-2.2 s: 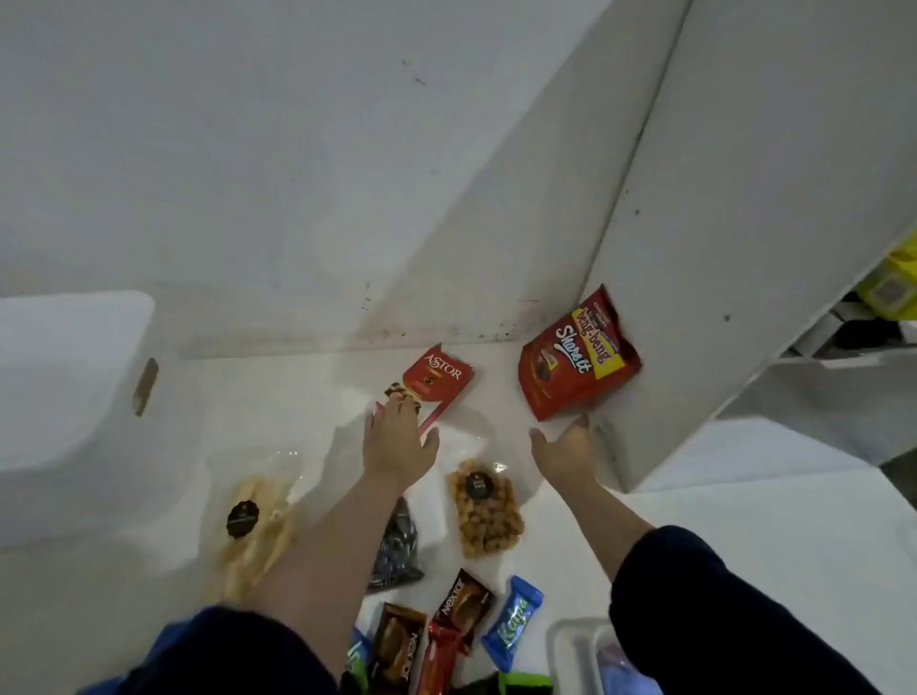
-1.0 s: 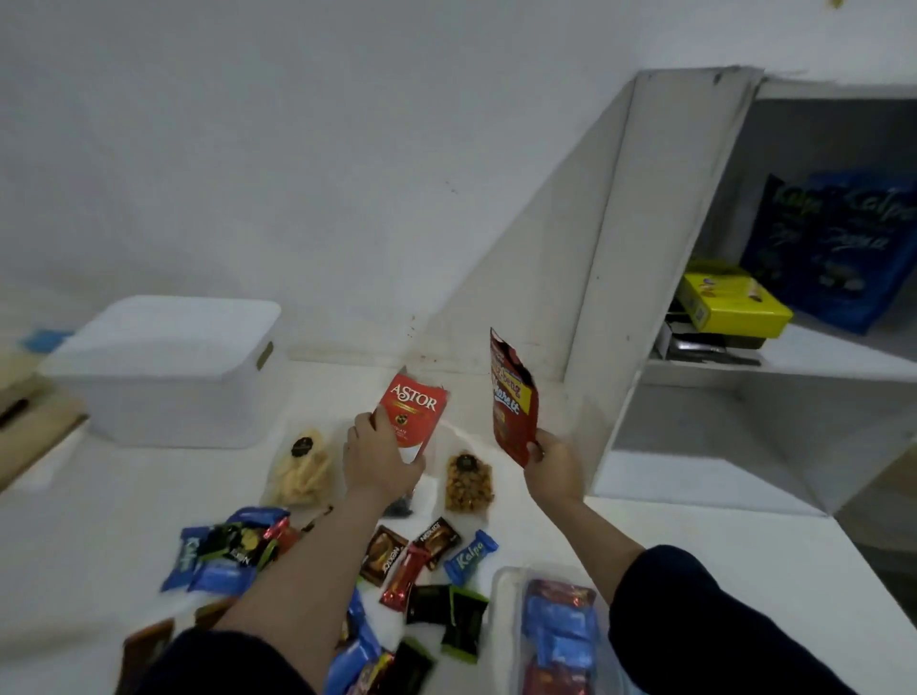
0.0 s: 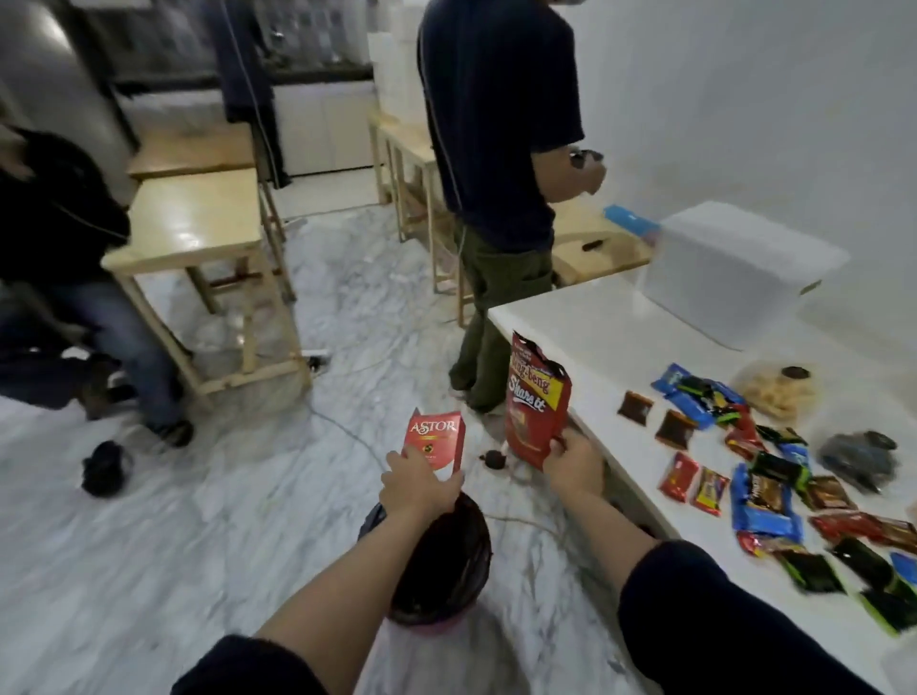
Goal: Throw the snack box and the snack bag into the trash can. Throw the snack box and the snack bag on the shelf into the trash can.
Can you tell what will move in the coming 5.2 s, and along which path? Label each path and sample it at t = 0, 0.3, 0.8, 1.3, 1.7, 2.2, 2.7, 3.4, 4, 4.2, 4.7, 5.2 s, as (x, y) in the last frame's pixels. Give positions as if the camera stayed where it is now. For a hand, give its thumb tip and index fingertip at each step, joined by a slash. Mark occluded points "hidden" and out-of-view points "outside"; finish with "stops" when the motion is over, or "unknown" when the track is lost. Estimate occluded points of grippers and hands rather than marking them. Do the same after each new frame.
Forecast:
red Astor snack box: (433, 446) (382, 514) (400, 556) (420, 549) (420, 549) hidden hidden hidden hidden hidden hidden hidden
red Share It snack bag: (536, 403) (456, 456) (434, 518) (437, 560) (437, 560) hidden hidden hidden hidden hidden hidden hidden
left hand: (465, 468)/(414, 449) (402, 505)/(363, 515) (411, 494)/(381, 525) (418, 535)/(387, 552) (435, 537)/(398, 539) (689, 579)/(630, 525) outside outside outside outside outside outside
right hand: (555, 442)/(548, 437) (473, 476)/(466, 475) (446, 496)/(446, 490) (452, 513)/(459, 506) (478, 524)/(487, 516) (728, 585)/(755, 571) outside unknown

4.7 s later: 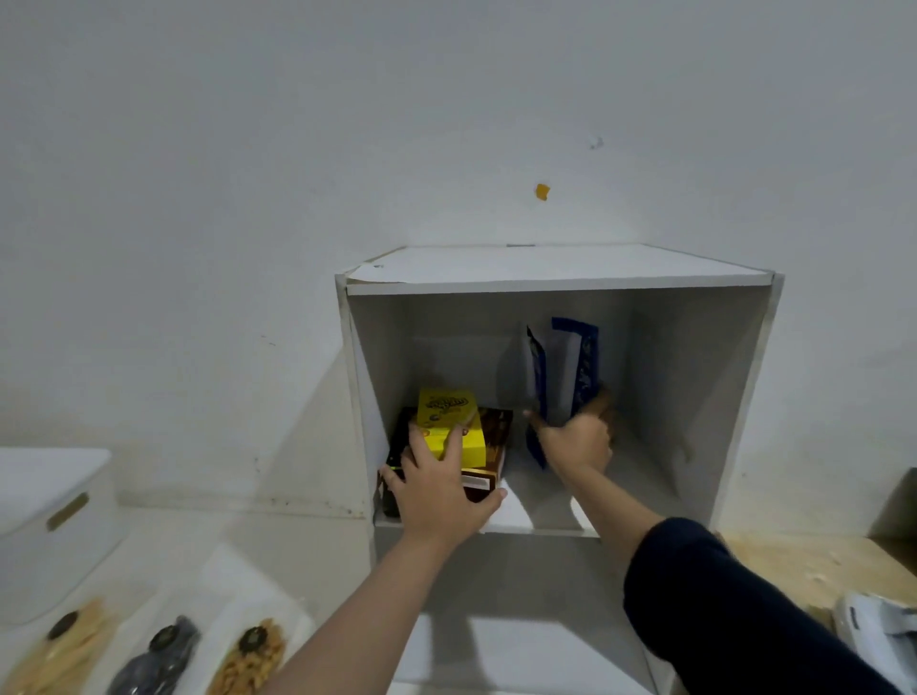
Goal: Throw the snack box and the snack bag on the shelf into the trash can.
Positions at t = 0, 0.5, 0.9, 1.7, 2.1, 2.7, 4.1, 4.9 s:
stack of yellow and dark snack boxes: (450, 443) (449, 456) (452, 462) (452, 466) (449, 474) (444, 477) (436, 476) (426, 555)
blue Kalpa snack bags: (565, 384) (546, 409) (553, 420) (549, 427) (552, 429) (554, 434) (554, 445) (586, 506)
left hand: (505, 486)/(454, 425) (506, 500)/(455, 434) (471, 489)/(396, 447) (525, 531)/(493, 476) (518, 539)/(484, 473) (459, 474)/(458, 523) (425, 502)/(416, 534) (400, 625)/(394, 653)
right hand: (528, 416)/(582, 402) (567, 431)/(565, 427) (578, 441)/(578, 438) (568, 448)/(568, 442) (582, 448)/(581, 441) (584, 457)/(586, 458) (589, 465)/(588, 463) (628, 531)/(625, 527)

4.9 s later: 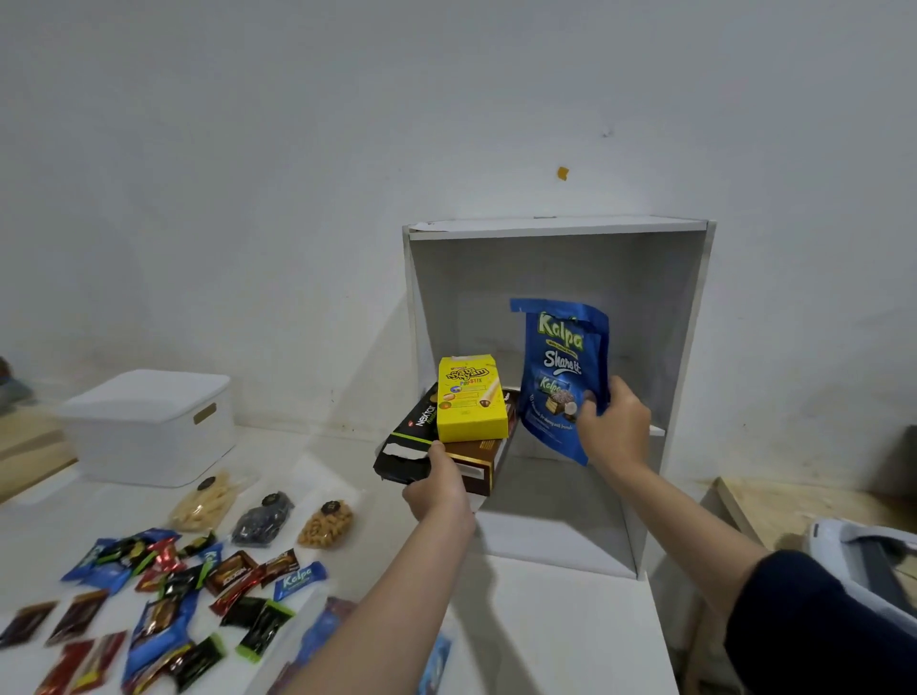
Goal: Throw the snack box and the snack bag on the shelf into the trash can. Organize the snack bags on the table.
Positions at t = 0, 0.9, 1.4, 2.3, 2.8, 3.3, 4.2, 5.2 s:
stack of yellow and dark snack boxes: (457, 423) outside outside outside outside outside hidden hidden
blue Kalpa snack bags: (563, 378) (138, 585) outside outside outside outside outside hidden
left hand: (437, 443)/(433, 470) outside outside outside outside outside outside (185, 486)/(182, 492)
right hand: (590, 394)/(590, 394) (75, 659)/(77, 636) outside outside outside outside outside/(26, 674) (231, 497)/(246, 491)

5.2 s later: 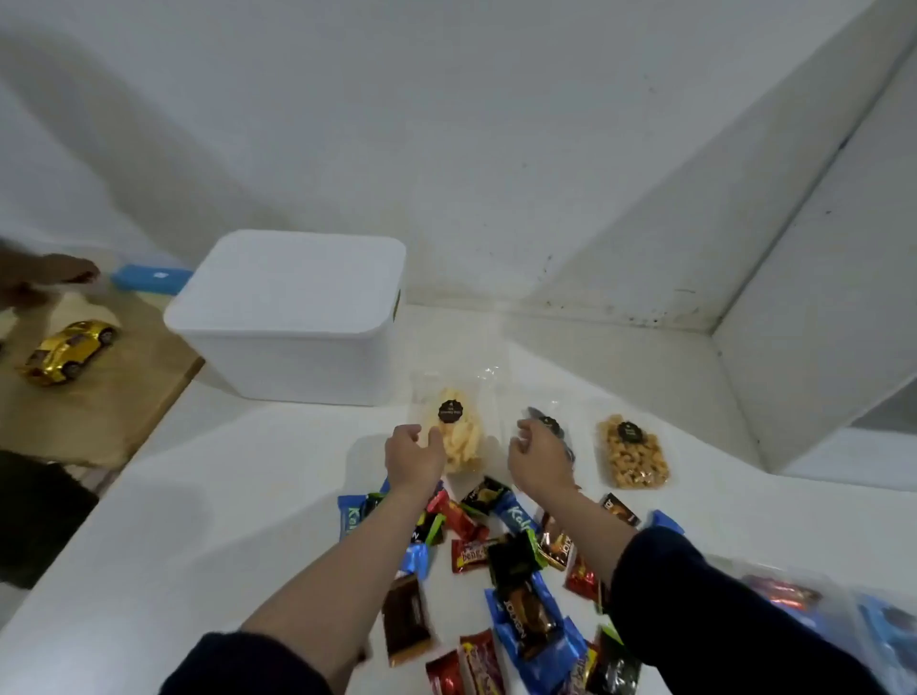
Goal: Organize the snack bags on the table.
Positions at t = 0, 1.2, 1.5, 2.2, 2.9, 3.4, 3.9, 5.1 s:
clear bag of yellow stick snacks: (453, 426) (545, 431) (583, 447) (612, 427) (620, 411) (634, 415) (618, 418) (619, 443)
left hand: (434, 427)/(418, 428) (494, 355)/(510, 350) (534, 348)/(551, 346) (576, 319)/(597, 327) (594, 317)/(619, 323) (627, 313)/(640, 323) (609, 324)/(621, 337) (657, 370)/(669, 351)
right hand: (514, 441)/(517, 425) (616, 361)/(611, 361) (682, 366)/(672, 377) (722, 347)/(716, 350) (716, 338)/(713, 345) (723, 337)/(712, 349) (710, 342)/(704, 351) (681, 389)/(664, 384)

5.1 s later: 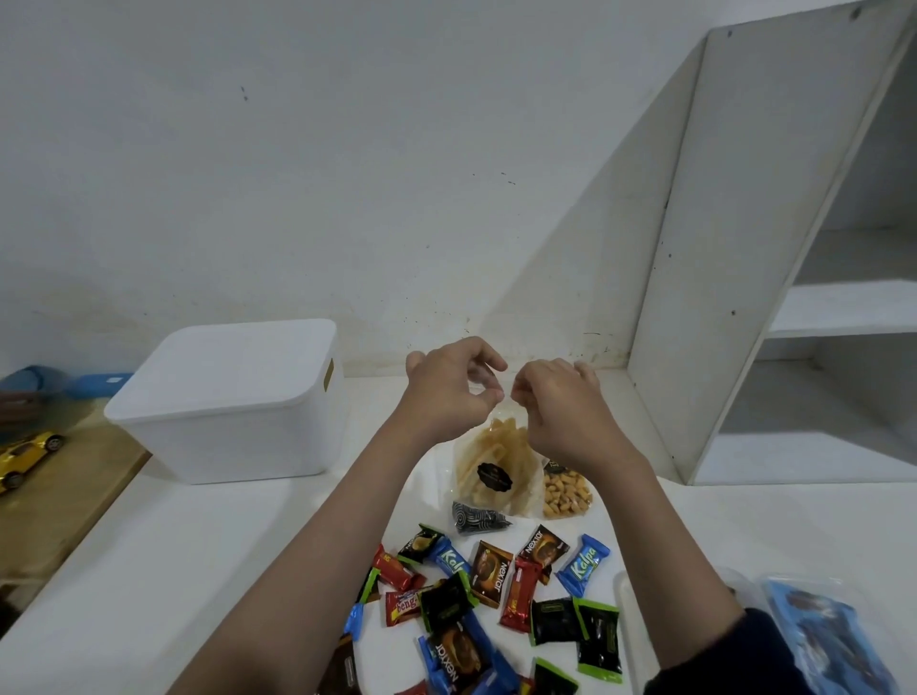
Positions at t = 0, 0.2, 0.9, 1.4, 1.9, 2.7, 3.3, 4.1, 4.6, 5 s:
clear bag of yellow stick snacks: (496, 459) (496, 461) (496, 461) (496, 459) (490, 449) (504, 448) (492, 453) (483, 446) (470, 456) (447, 468)
left hand: (505, 388)/(506, 370) (502, 386)/(499, 373) (500, 387)/(496, 389) (495, 386)/(490, 391) (488, 381)/(487, 386) (487, 381)/(481, 388) (484, 381)/(478, 383) (480, 377)/(478, 381) (469, 376)/(465, 386) (473, 399)/(464, 398)
right hand: (533, 403)/(516, 400) (529, 403)/(512, 398) (523, 394)/(517, 398) (518, 389)/(520, 391) (518, 384)/(525, 385) (537, 375)/(545, 382) (547, 369)/(553, 366) (515, 385)/(520, 389) (529, 400)/(526, 408) (506, 416)/(496, 414)

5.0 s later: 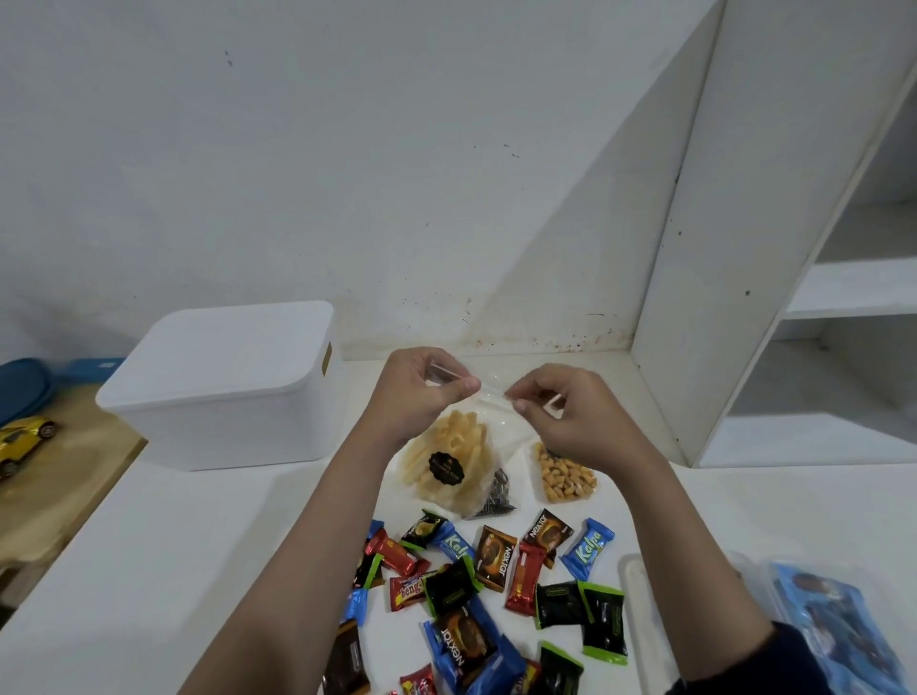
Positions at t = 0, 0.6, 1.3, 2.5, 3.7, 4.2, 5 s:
clear bag of yellow stick snacks: (453, 456) (465, 462) (467, 461) (484, 455) (398, 476) (389, 452) (389, 452)
clear bag of dark snacks: (496, 493) (496, 493) (496, 493) (496, 493) (496, 493) (496, 493) (488, 454)
left hand: (479, 384)/(470, 383) (480, 405)/(467, 416) (472, 415)/(470, 411) (457, 453)/(405, 405) (394, 492)/(369, 478) (456, 439)/(446, 430) (464, 405)/(457, 392)
right hand: (514, 401)/(503, 400) (483, 435)/(485, 438) (474, 422)/(487, 442) (487, 395)/(468, 392) (414, 491)/(422, 478) (496, 449)/(512, 439) (507, 418)/(521, 416)

